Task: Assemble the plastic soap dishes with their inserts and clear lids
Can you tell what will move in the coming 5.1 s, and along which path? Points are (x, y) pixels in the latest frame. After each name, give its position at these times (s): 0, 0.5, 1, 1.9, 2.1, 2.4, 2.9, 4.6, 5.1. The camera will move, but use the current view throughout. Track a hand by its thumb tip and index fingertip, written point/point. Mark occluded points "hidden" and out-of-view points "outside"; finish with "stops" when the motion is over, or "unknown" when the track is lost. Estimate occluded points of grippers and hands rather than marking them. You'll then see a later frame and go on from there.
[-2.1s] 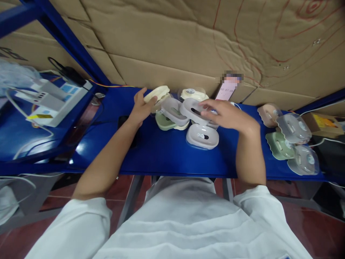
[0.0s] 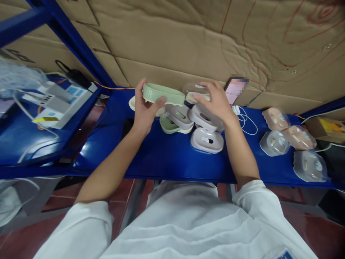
green soap dish insert: (164, 95) (169, 96) (188, 99) (192, 111) stops
cream soap dish base: hidden hidden (152, 94) (154, 98) (152, 98) (146, 101) stops
lavender soap dish insert: (275, 143) (275, 143) (275, 143) (275, 143) (275, 143) (276, 149) (255, 133) (183, 78) (198, 86)
clear soap dish lid: (277, 142) (277, 142) (277, 142) (276, 145) (276, 145) (275, 146) (258, 132) hidden hidden
cream soap dish base: hidden hidden hidden hidden hidden hidden hidden (134, 83) (159, 95)
left hand: (166, 97)/(150, 78) (169, 106)/(156, 78) (156, 96)/(143, 93) (149, 94)/(146, 94) (149, 94)/(145, 90) (164, 103)/(165, 97) (194, 157)/(193, 110) (143, 86)/(117, 61) (160, 99)/(146, 75)
right hand: (193, 97)/(196, 84) (178, 102)/(167, 98) (187, 102)/(184, 103) (238, 104)/(231, 94) (257, 122)/(259, 115) (256, 147)/(276, 143) (244, 147)/(264, 123) (191, 82)/(187, 86) (173, 103)/(166, 90)

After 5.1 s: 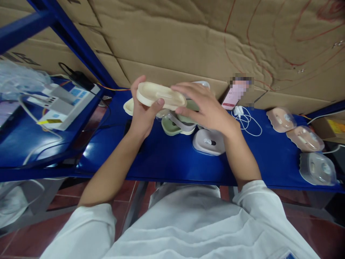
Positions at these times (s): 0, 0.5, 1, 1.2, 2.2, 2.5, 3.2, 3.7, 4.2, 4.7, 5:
cream soap dish base: (161, 96) (195, 84) (192, 89) stops
lavender soap dish insert: (318, 169) (318, 169) (318, 169) (318, 169) (302, 166) (257, 153) (241, 145) (244, 137) stops
clear soap dish lid: (320, 168) (320, 168) (320, 168) (320, 168) (303, 164) (258, 150) (259, 144) (263, 145) (267, 145) stops
peach soap dish insert: (281, 119) (281, 119) (281, 119) (281, 119) (281, 119) (281, 119) (281, 119) (281, 119) (269, 120) (268, 119) (263, 116)
clear soap dish lid: (283, 117) (283, 117) (283, 117) (283, 117) (283, 117) (283, 117) (283, 117) (283, 117) (272, 117) (272, 117) (270, 116)
left hand: (163, 102)/(149, 77) (142, 93)/(134, 85) (149, 100)/(139, 91) (154, 99)/(146, 87) (184, 124)/(187, 119) (183, 125)/(187, 121) (182, 124)/(183, 123) (180, 123)/(182, 122) (179, 122)/(180, 121) stops
right hand: (176, 105)/(169, 91) (198, 93)/(197, 92) (198, 92)/(195, 90) (237, 92)/(232, 87) (290, 166)/(307, 161) (260, 157)/(265, 147) (239, 154)/(239, 146) (258, 129)/(252, 125) (274, 121)/(280, 114) (263, 123)/(267, 120) (271, 118)/(268, 120)

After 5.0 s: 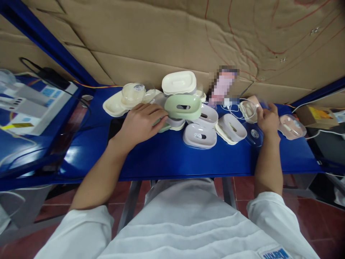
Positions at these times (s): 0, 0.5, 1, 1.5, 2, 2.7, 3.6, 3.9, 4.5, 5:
peach soap dish insert: (251, 107) (241, 107) (240, 110) stops
clear soap dish lid: (257, 106) (246, 106) (243, 107) stops
peach soap dish insert: (292, 127) (292, 127) (278, 122) (263, 116) (261, 111) (256, 102) (254, 116) stops
clear soap dish lid: (294, 125) (294, 125) (280, 120) (265, 114) (266, 110) (267, 102) (266, 111) (266, 114) stops
left hand: (165, 118)/(166, 116) (165, 118)/(167, 116) (163, 117)/(166, 116) (163, 117)/(166, 116) (164, 118)/(167, 118) (164, 118)/(166, 117) (163, 118)/(165, 114) (166, 121)/(170, 113) (171, 122)/(176, 108) (174, 124)/(175, 120)
right hand: (259, 109)/(257, 111) (254, 105)/(249, 108) (271, 121)/(284, 114) (267, 114)/(273, 107) unknown

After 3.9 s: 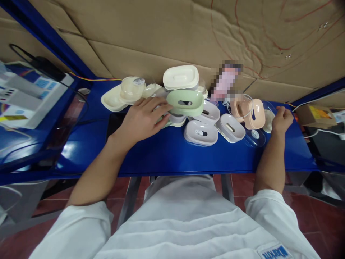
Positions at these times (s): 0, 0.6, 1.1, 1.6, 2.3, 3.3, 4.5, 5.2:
green soap dish insert: (185, 102) (185, 102) (185, 105) (156, 153) (178, 153) (190, 157) stops
cream soap dish base: (181, 77) (181, 77) (181, 77) (194, 87) (197, 158) (189, 169) hidden hidden
clear soap dish lid: (256, 136) (256, 136) (256, 136) (256, 136) (256, 136) (256, 136) (198, 159) (193, 157)
left hand: (167, 117)/(171, 109) (172, 118)/(178, 104) (175, 120)/(176, 116) (149, 170)/(149, 168) (169, 169)/(174, 164) (181, 170)/(184, 169) (181, 170)/(181, 151) (180, 169)/(182, 152)
right hand: (281, 111)/(274, 109) (281, 99)/(275, 97) (189, 88)/(187, 80) (205, 114)/(202, 103) (197, 174)/(198, 165) (196, 172)/(192, 165) (200, 175)/(199, 161) (189, 173)/(184, 161)

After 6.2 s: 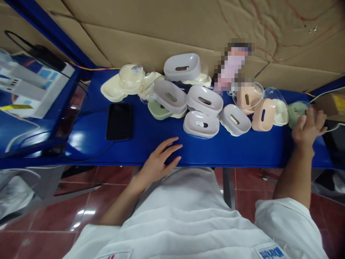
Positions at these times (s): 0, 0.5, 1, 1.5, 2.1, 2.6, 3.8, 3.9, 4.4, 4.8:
green soap dish insert: (288, 128) (304, 119) stops
lavender soap dish insert: (236, 119) (236, 119) (236, 140) (212, 157) (220, 155) (187, 154) (187, 154) (187, 154) (186, 156) (187, 158)
clear soap dish lid: (291, 126) (306, 116) stops
cream soap dish base: (230, 129) (230, 129) (231, 149) (203, 167) (190, 159) (186, 169) hidden hidden hidden hidden
clear soap dish lid: (274, 99) (274, 99) (274, 99) (274, 99) (274, 99) (274, 99) (283, 90) (287, 93) (189, 155) (187, 156)
left hand: (178, 158)/(182, 147) (189, 146)/(197, 135) (197, 170)/(204, 165) (203, 173)/(197, 141) (180, 169)/(183, 154) (179, 167)/(184, 159) (178, 167)/(183, 160) (178, 166)/(183, 158) (179, 168)/(177, 149) (179, 169)/(179, 149)

